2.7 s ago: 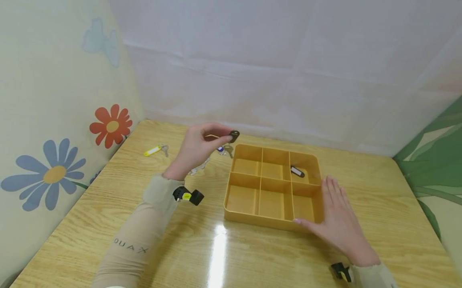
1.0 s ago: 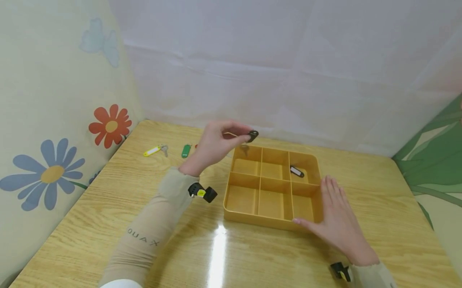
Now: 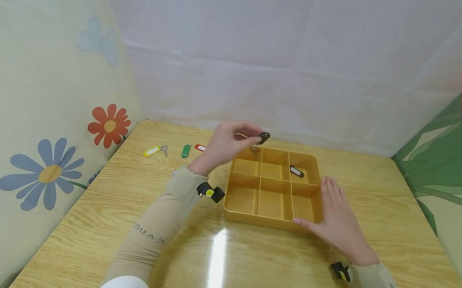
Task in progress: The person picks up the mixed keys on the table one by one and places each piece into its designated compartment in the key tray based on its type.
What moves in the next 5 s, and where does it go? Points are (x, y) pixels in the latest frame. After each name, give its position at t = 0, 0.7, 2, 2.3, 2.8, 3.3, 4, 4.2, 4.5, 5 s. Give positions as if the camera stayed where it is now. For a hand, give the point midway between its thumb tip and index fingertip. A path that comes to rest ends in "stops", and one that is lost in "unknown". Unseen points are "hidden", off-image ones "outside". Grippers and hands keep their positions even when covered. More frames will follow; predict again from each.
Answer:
key with black tag: hidden (274, 142) (291, 144) (298, 144) (305, 147) (306, 151) (308, 148) (303, 170) hidden hidden

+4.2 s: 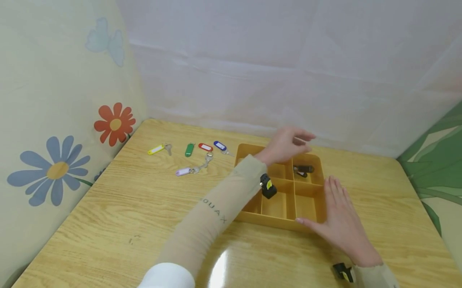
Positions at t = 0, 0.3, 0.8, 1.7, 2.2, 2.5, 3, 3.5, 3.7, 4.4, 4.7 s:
left hand: (305, 143) (303, 142) (299, 139) (289, 131) (281, 127) (277, 127) (270, 125) (263, 128) (260, 129) (246, 130) (241, 129)

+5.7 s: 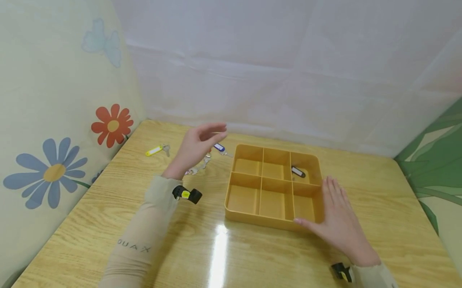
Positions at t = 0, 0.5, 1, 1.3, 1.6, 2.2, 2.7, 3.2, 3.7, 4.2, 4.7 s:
left hand: (218, 130) (210, 131) (196, 130) (190, 130) (185, 133) (180, 142) (181, 155) (180, 164) (180, 170) (178, 176) (180, 178)

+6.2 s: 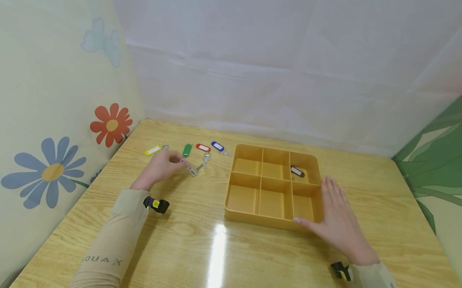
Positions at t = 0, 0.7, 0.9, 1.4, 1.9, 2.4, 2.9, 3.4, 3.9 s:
key with lilac tag: (188, 166) (191, 159) (192, 159) (195, 156) (198, 154) (200, 150) (203, 150) (205, 151) (206, 150)
left hand: (180, 165) (184, 158) (185, 157) (188, 154) (191, 149) (192, 146) (194, 145) (197, 145) (198, 145)

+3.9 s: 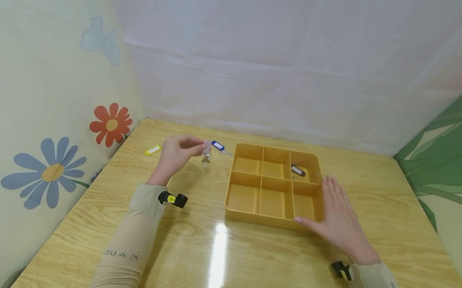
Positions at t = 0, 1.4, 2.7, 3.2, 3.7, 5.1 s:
key with lilac tag: (206, 150) (214, 149) (222, 150) (226, 152) (232, 156) (255, 166)
left hand: (198, 145) (205, 144) (212, 145) (217, 147) (223, 152) (248, 163)

